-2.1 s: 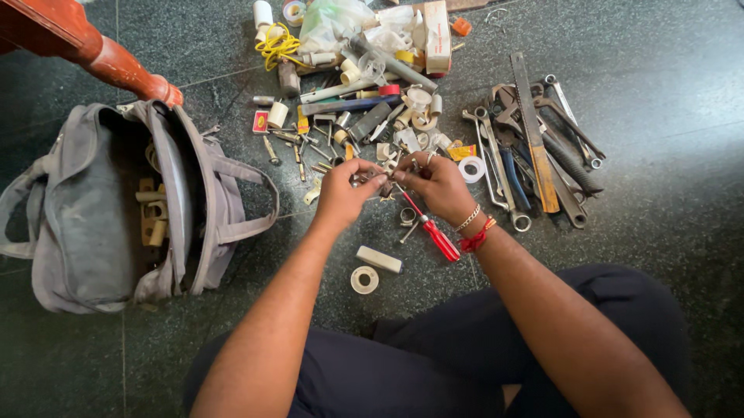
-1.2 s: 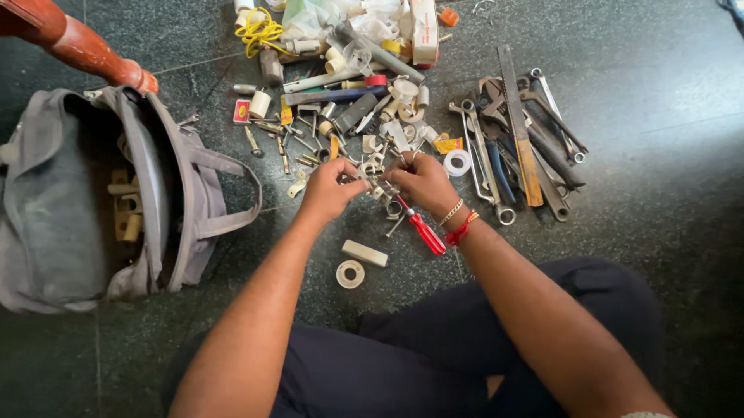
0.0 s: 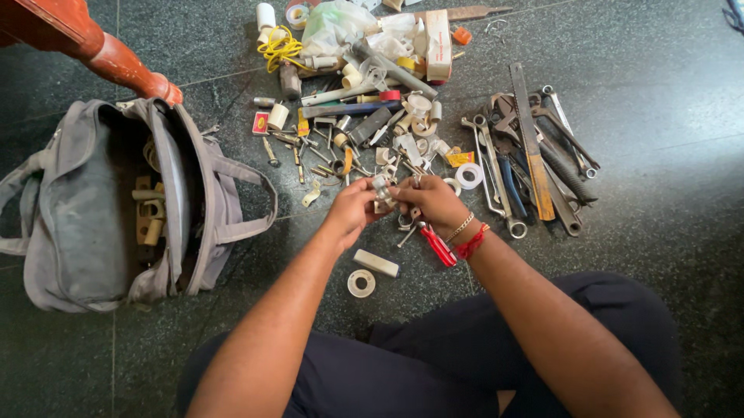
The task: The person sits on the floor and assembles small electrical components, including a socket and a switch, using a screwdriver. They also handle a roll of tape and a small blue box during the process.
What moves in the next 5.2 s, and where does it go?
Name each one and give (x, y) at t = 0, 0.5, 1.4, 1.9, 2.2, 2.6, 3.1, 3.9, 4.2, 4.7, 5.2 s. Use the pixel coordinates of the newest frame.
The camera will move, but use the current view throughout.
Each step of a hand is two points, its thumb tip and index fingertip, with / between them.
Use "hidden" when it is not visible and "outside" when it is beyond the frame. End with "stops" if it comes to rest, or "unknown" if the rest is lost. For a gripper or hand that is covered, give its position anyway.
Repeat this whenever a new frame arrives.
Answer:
white plastic pipe clamps: (382, 193) (384, 189) (379, 188) (377, 187) (381, 180) (378, 182) (382, 191) (391, 195) (392, 203) (396, 203) (389, 199)
left hand: (373, 191)/(383, 183) (379, 188)/(386, 180) (380, 188)/(384, 183) (381, 187)/(390, 180) (378, 182)/(387, 172) (375, 177)/(383, 174) (376, 184)/(386, 183) (386, 193)/(396, 193) (386, 195)/(398, 190) (391, 201)/(402, 194) (387, 201)/(394, 191)
right hand: (395, 190)/(397, 197) (396, 190)/(395, 197) (386, 197)/(386, 203) (389, 195)/(388, 201) (392, 188)/(396, 199) (396, 189)/(394, 200) (415, 183)/(405, 177) (404, 184)/(401, 182) (397, 189)/(395, 189) (393, 189)/(399, 179) (389, 194)/(396, 189)

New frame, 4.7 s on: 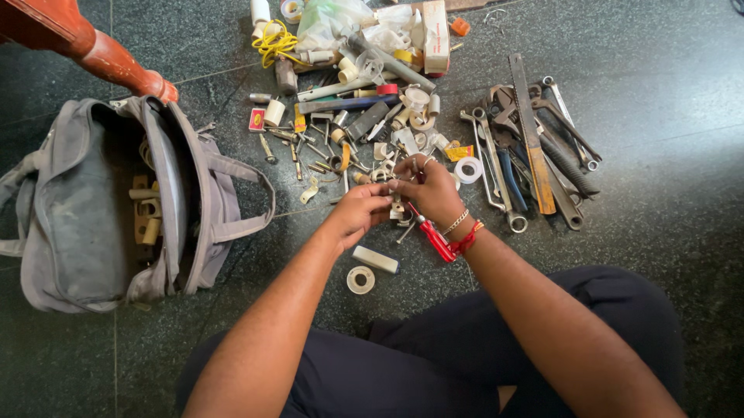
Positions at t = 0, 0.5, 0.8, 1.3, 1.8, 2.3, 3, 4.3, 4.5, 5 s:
white plastic pipe clamps: (394, 199) (387, 195) (381, 191) (381, 189) (375, 186) (376, 185) (379, 187) (170, 157) (165, 166) hidden
left hand: (389, 197)/(400, 189) (385, 197)/(392, 187) (381, 191)/(385, 179) (384, 188)/(385, 182) (377, 185)/(377, 178) (381, 185)/(382, 180) (377, 179)/(377, 182) (178, 157)/(175, 146) (177, 157)/(173, 146) (250, 128)/(259, 133)
right hand: (391, 185)/(397, 174) (387, 190)/(394, 185) (388, 190)/(396, 191) (387, 188)/(392, 195) (381, 207)/(390, 205) (386, 202)/(393, 203) (384, 198)/(389, 205) (409, 195)/(418, 199) (411, 196)/(417, 199) (402, 195)/(410, 197)

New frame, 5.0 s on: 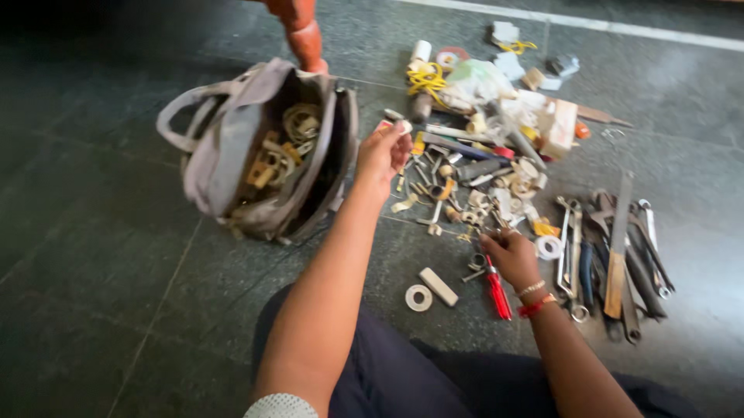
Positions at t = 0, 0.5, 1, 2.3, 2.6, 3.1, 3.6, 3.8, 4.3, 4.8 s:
white thread tape spool: (549, 247) (549, 247) (549, 247) (549, 247) (549, 247) (549, 247) (549, 247) (521, 256) hidden hidden
thin off-white tape ring: (537, 245) (537, 245) (537, 245) (537, 245) (537, 245) (537, 245) (537, 245) (537, 245) (515, 252) (535, 235)
red-handled screwdriver: (496, 290) (496, 290) (496, 290) (496, 290) (496, 290) (496, 290) (496, 290) (506, 284) (517, 282) (517, 282)
cream PVC pipe coupling: hidden hidden hidden (514, 247) (514, 247) (514, 247) (514, 247) (492, 250) stops
small steel spanner: (437, 214) (438, 217) (437, 218) (539, 232) (600, 249) hidden hidden hidden hidden hidden
left hand: (399, 128)/(401, 135) (436, 225)/(435, 218) (429, 221)/(430, 217) (481, 234)/(474, 217) (483, 249)/(479, 235) (487, 251)/(483, 238) (484, 250)/(479, 238) (484, 250)/(478, 236) (483, 244)/(483, 233) (513, 239)/(524, 221)
right hand: (483, 238)/(486, 243) (473, 248)/(481, 251) (473, 249)/(483, 250) (525, 241)/(533, 239) (577, 259)/(596, 257) (580, 257)/(605, 251) (524, 263)/(529, 251) (518, 270)/(524, 259) (503, 265)/(507, 245) (533, 240)/(524, 242)

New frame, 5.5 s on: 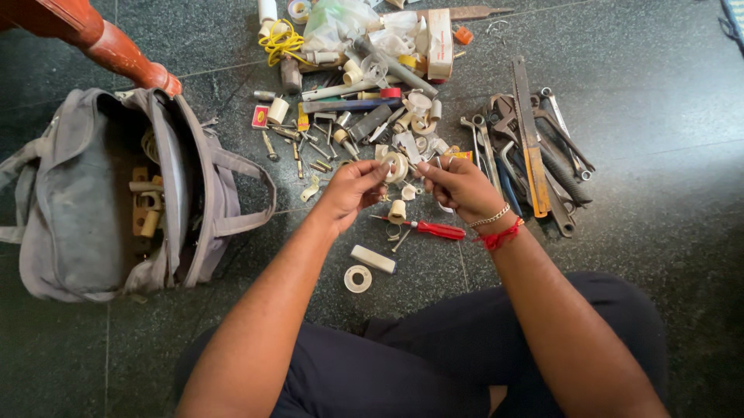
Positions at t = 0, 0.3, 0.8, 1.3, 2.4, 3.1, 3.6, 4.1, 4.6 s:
white thread tape spool: (446, 203) (446, 203) (443, 195) (417, 191) (404, 186) (397, 182) (402, 185) (396, 182) (397, 180)
thin off-white tape ring: (394, 167) (386, 185) (385, 207) (413, 282) (379, 223) (373, 219) (382, 228) stops
left hand: (388, 169)/(394, 172) (389, 182)/(385, 186) (389, 183)/(388, 184) (385, 195)/(390, 191) (392, 180)/(389, 181) (387, 179)/(392, 181) (390, 182)/(383, 188) (390, 181)/(382, 186) (395, 184)/(390, 174)
right hand: (425, 167)/(421, 178) (445, 182)/(456, 176) (446, 191)/(453, 188) (427, 180)/(423, 183) (415, 180)/(418, 180) (397, 203)/(418, 178) (391, 204)/(409, 174) (403, 184)/(406, 169) (410, 181)/(410, 162)

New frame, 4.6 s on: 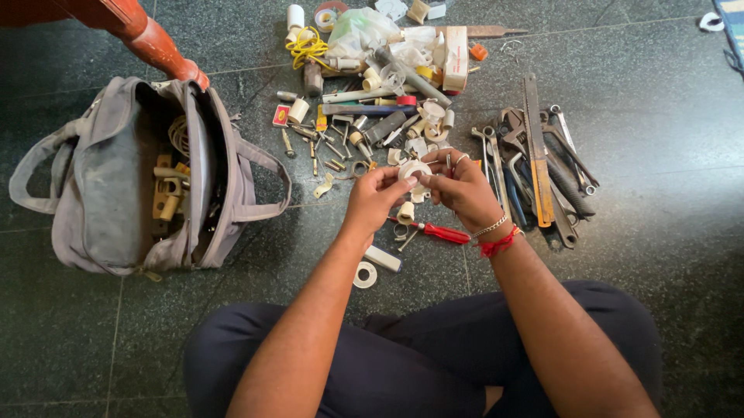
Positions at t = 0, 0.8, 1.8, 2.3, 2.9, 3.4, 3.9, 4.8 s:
cream tape roll with yellow label: (365, 275) (365, 275) (365, 275) (365, 275) (365, 275) (365, 275) (365, 275) (381, 229)
white thread tape spool: (414, 174) (402, 187) (403, 191) (406, 189) (405, 187) (410, 191) (365, 161) (371, 163)
thin off-white tape ring: (413, 181) (414, 191) (413, 192) (418, 189) (418, 185) (421, 189) (375, 160) (381, 162)
left hand: (411, 181)/(406, 173) (422, 205)/(420, 189) (429, 208)/(410, 197) (428, 202)/(419, 193) (421, 201)/(414, 189) (426, 207)/(413, 192) (388, 166)/(375, 163) (390, 164)/(388, 167)
right hand: (425, 179)/(426, 162) (425, 196)/(421, 181) (421, 191)/(423, 187) (430, 181)/(433, 180) (419, 193)/(421, 179) (420, 194)/(421, 182) (392, 262)/(392, 247) (394, 231)/(391, 233)

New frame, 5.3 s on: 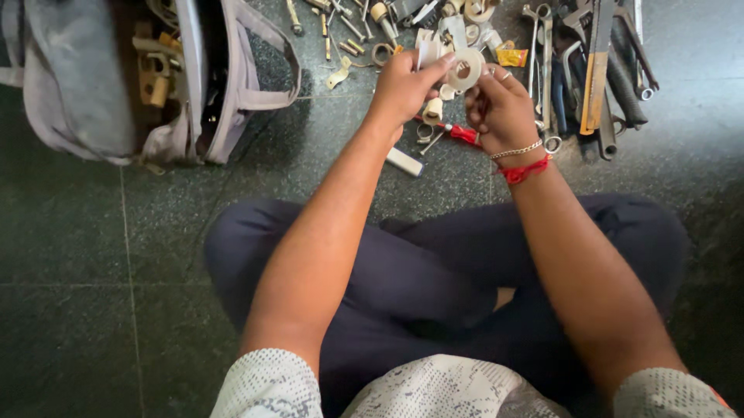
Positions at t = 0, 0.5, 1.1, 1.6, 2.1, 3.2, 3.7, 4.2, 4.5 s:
cream tape roll with yellow label: (464, 69) (462, 60) (461, 61) (455, 66) (450, 57) outside (130, 35) (108, 54) hidden
white thread tape spool: (425, 51) (429, 54) (428, 63) (424, 64) (419, 66) outside (134, 54) (122, 78) (124, 100)
thin off-white tape ring: (437, 51) (440, 54) (444, 64) (439, 66) (434, 60) outside (132, 43) (115, 64) hidden
left hand: (449, 58)/(449, 63) (447, 60)/(452, 66) (446, 58)/(453, 65) (442, 58)/(451, 63) (451, 67)/(452, 64) outside (96, 50)/(131, 31) (70, 68)/(121, 56) (50, 73)/(130, 85)
right hand: (484, 72)/(475, 74) (465, 73)/(463, 80) (462, 73)/(456, 79) (460, 71)/(453, 73) (457, 75)/(453, 65) (458, 78)/(452, 78) (470, 76)/(466, 76) stops

